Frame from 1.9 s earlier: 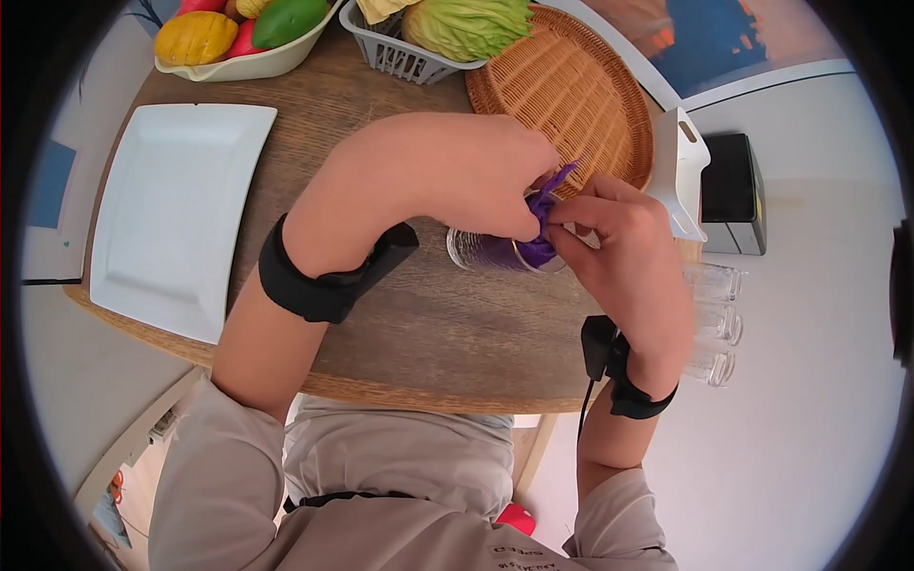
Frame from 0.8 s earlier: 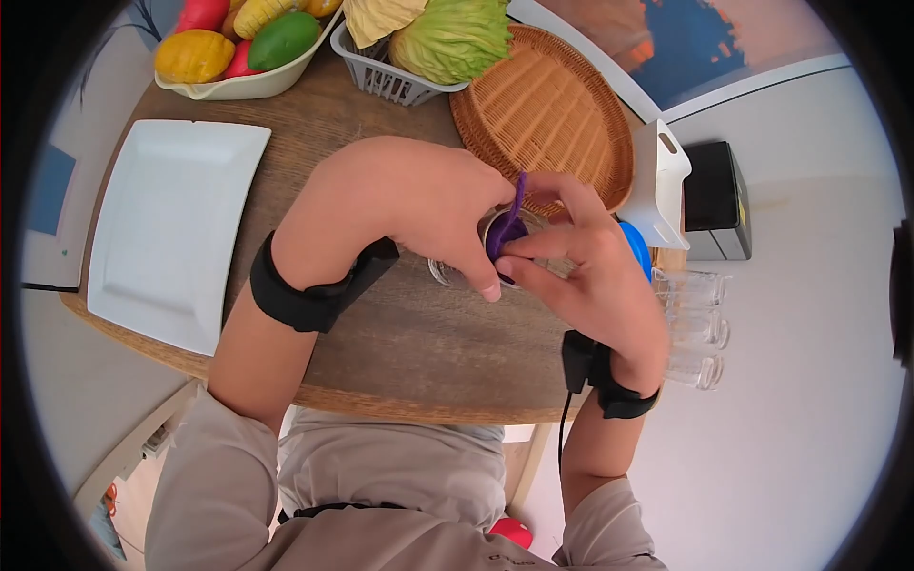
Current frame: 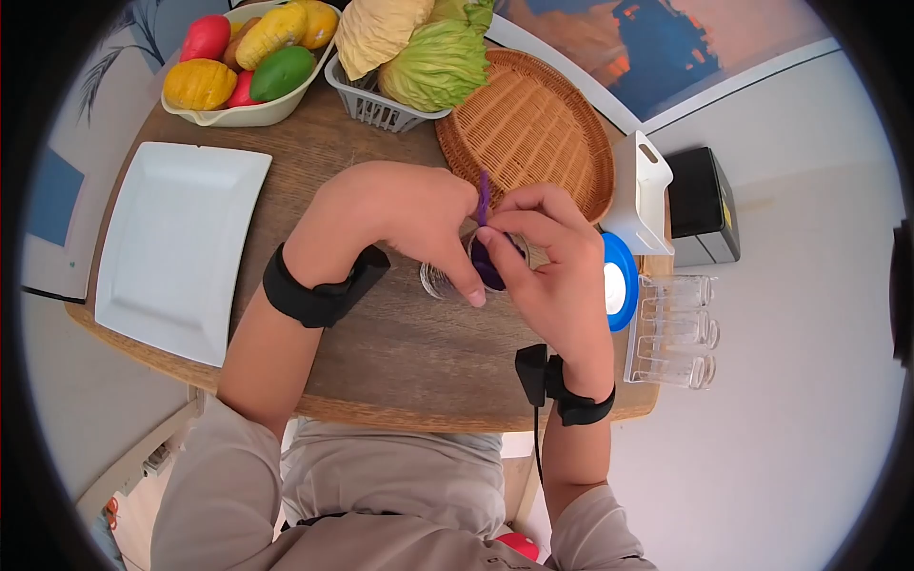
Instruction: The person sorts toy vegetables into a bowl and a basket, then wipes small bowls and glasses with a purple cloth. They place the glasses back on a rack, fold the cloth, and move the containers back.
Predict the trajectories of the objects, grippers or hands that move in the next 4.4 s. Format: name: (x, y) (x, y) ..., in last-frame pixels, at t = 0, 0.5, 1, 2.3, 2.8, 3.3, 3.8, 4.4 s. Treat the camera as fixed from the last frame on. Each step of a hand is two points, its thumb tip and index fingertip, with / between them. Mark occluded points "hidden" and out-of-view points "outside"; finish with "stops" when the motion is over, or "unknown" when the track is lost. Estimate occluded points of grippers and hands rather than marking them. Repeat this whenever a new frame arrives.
purple cloth: (491, 260) (660, 290) (671, 376) (522, 367) (522, 374) (576, 391) (713, 384) (540, 388)
clear drinking glass: (464, 268) (485, 269) (513, 242) stops
left hand: (470, 300)/(442, 251) (475, 298)/(466, 244) (531, 281)/(554, 187) (562, 329)/(596, 264) (516, 279)/(544, 202) (511, 266)/(538, 198) (525, 257)/(562, 192) (501, 263)/(539, 212)
right hand: (492, 240)/(500, 227) (804, 319)/(793, 300) (771, 364)/(771, 348) (601, 376)/(611, 373) (581, 403)/(588, 397) (652, 390)/(648, 385) (787, 431)/(791, 392) (616, 390)/(613, 386)

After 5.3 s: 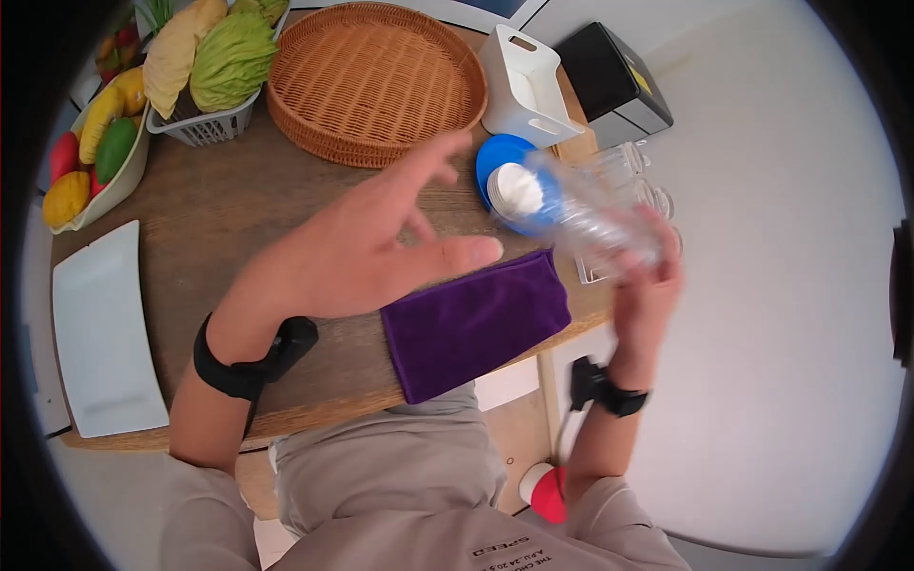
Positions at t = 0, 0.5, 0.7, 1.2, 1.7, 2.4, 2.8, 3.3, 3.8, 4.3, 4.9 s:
purple cloth: (476, 325) (476, 325) (476, 325) (476, 325) (476, 325) (415, 322) (397, 335) (359, 327) (358, 330) (345, 318) (355, 357)
clear drinking glass: (588, 217) (683, 177) (660, 165) (622, 163) (642, 167) stops
left hand: (466, 258)/(460, 182) (399, 327)/(400, 307) (398, 327)/(408, 313) (434, 322)/(448, 292) (404, 303)/(414, 274) (290, 329)/(294, 279) (315, 353)/(295, 299) (284, 330)/(267, 288) (321, 357)/(308, 292) (357, 412)/(327, 317) (308, 420)/(317, 392)
right hand: (623, 247)/(642, 203) (698, 163)/(713, 164) (669, 158)/(686, 153) (644, 176)/(641, 145) (655, 236)/(668, 216) (472, 291)/(475, 277) (418, 319)/(425, 281) (346, 403)/(345, 368) (355, 358)/(357, 298) (345, 376)/(350, 306) (405, 413)/(389, 380)

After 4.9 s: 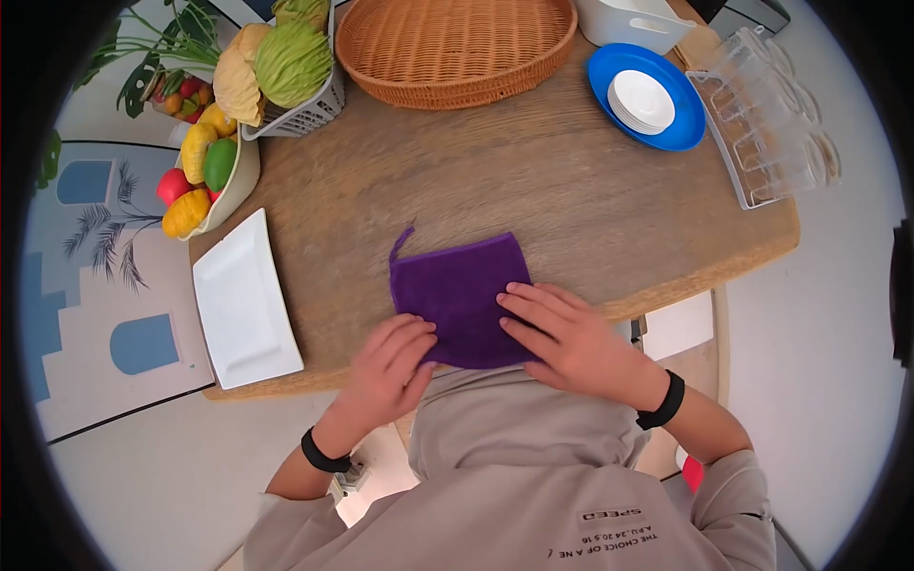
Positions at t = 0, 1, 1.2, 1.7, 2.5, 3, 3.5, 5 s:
purple cloth: (461, 297) (474, 261) (510, 241) (466, 276) (485, 274) (474, 238) (492, 181) (445, 133)
left hand: (427, 363)/(434, 335) (481, 309)/(466, 236) (471, 310)/(471, 241) (459, 313)/(456, 236) (458, 314)/(455, 233) (451, 252)/(455, 222) (428, 183)/(510, 180) (458, 181)/(495, 170)
right hand: (529, 360)/(511, 322) (494, 260)/(505, 220) (421, 318)/(428, 239) (457, 309)/(466, 226) (513, 313)/(516, 238) (572, 292)/(583, 227) (519, 131)/(497, 125) (483, 94)/(442, 130)

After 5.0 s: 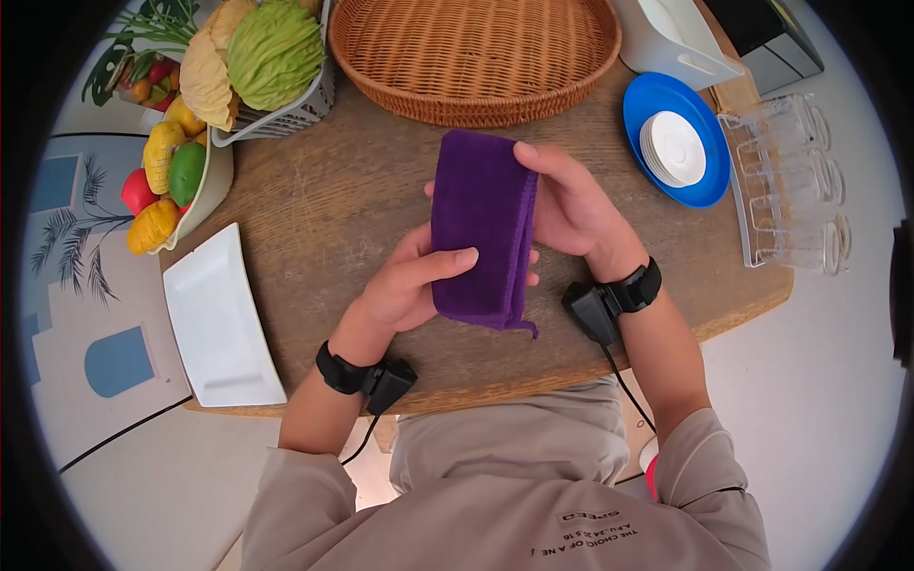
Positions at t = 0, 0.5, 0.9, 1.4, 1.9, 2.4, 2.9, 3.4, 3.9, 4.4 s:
purple cloth: (483, 228) (493, 239) (484, 230) (489, 242) (487, 245) (488, 249) (488, 247) (481, 244) (474, 248) (473, 249)
left hand: (474, 248)/(512, 224) (486, 234)/(515, 227) (472, 224)/(508, 214) (486, 239)/(521, 235) (485, 238)/(517, 231) (492, 244)/(517, 239) (498, 264)/(518, 237) (481, 237)/(509, 227) (471, 255)/(501, 235) (481, 263)/(500, 221)
right hand: (516, 136)/(456, 170) (518, 126)/(460, 144) (502, 178)/(462, 184) (486, 192)/(452, 174) (480, 187)/(461, 157) (481, 172)/(487, 182) (491, 168)/(473, 156) (476, 173)/(453, 199) (487, 163)/(449, 193) (521, 182)/(458, 183)

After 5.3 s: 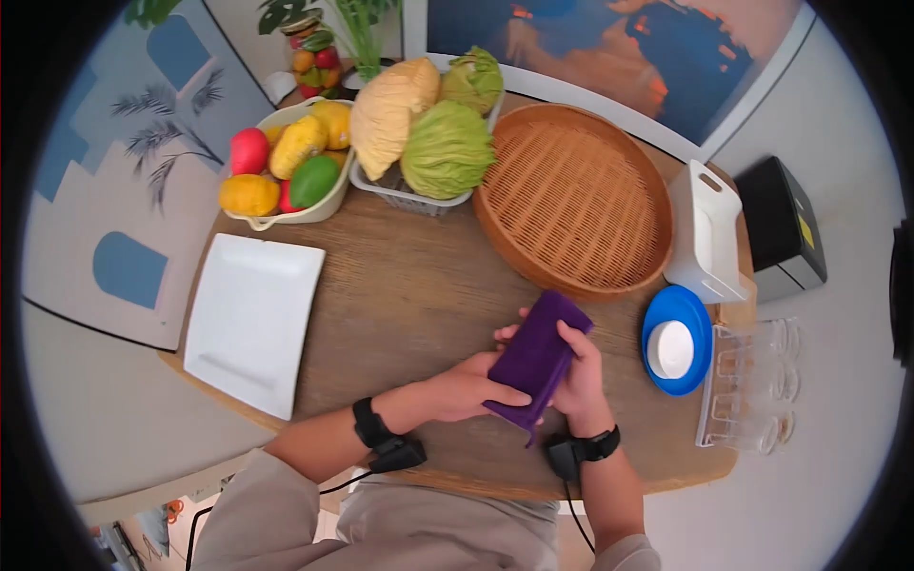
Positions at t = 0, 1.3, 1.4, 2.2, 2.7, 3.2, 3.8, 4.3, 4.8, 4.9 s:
purple cloth: (540, 357) (532, 327) (528, 323) (509, 312) stops
cream plastic colander: (303, 207) (303, 207) (303, 207) (303, 207) (305, 194) (302, 192) (285, 238) (632, 271) (641, 185) (646, 175)
pile of toy fruits and vegetables: (286, 160) (286, 160) (286, 160) (286, 160) (287, 156) (284, 153) (223, 180) (562, 140) (584, 146) (586, 155)
left hand: (528, 400)/(548, 375) (503, 334)/(511, 319) (493, 318)/(499, 301) (459, 296)/(456, 264) (259, 206)/(275, 198) (253, 215)/(272, 194) (174, 303)/(209, 238) (495, 218)/(520, 165) (579, 180)/(527, 99) (575, 176)/(516, 88)
right hand: (563, 323)/(524, 313) (584, 317)/(568, 301) (583, 319)/(569, 303) (568, 324)/(579, 341) (575, 325)/(578, 346) (578, 327)/(574, 344) (575, 326)/(574, 343) (577, 329)/(570, 341) (575, 332)/(568, 347) (576, 332)/(568, 348)

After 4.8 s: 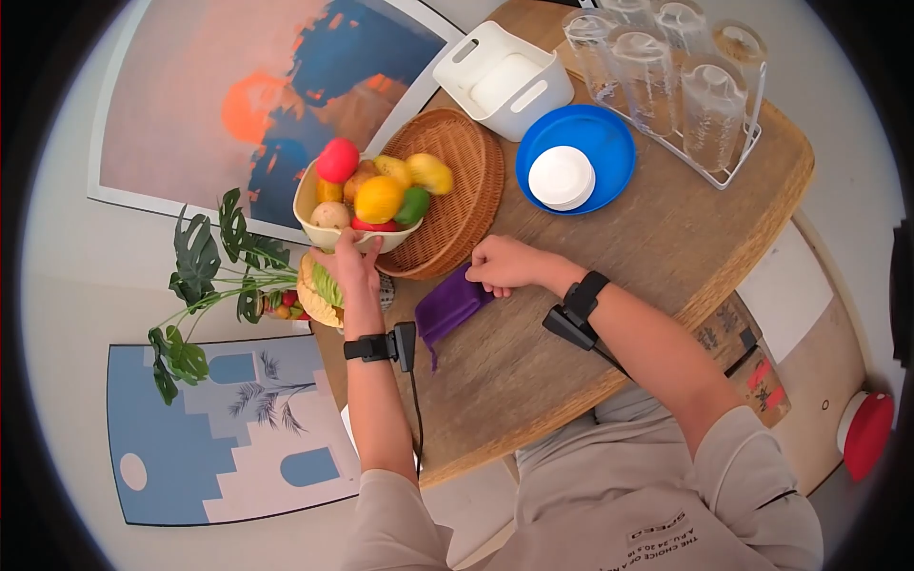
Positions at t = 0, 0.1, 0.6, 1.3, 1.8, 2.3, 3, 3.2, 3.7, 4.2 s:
cream plastic colander: (340, 214) (333, 211) (323, 201) (267, 364) (324, 359) (326, 352) (311, 356) stops
pile of toy fruits and vegetables: (374, 188) (384, 186) (417, 191) stops
pale yellow toy napa cabbage: (314, 293) (314, 293) (314, 293) (314, 293) (314, 293) (314, 293) (314, 293) (317, 279) (287, 334) (355, 413)
left hand: (356, 233)/(315, 238) (355, 232)/(307, 242) (356, 230)/(290, 237) (312, 378)/(278, 417) (329, 386)/(329, 380) (332, 390)/(336, 384) (312, 292)/(284, 295) (314, 280)/(302, 292) (295, 355)/(281, 344) (352, 437)/(324, 418)

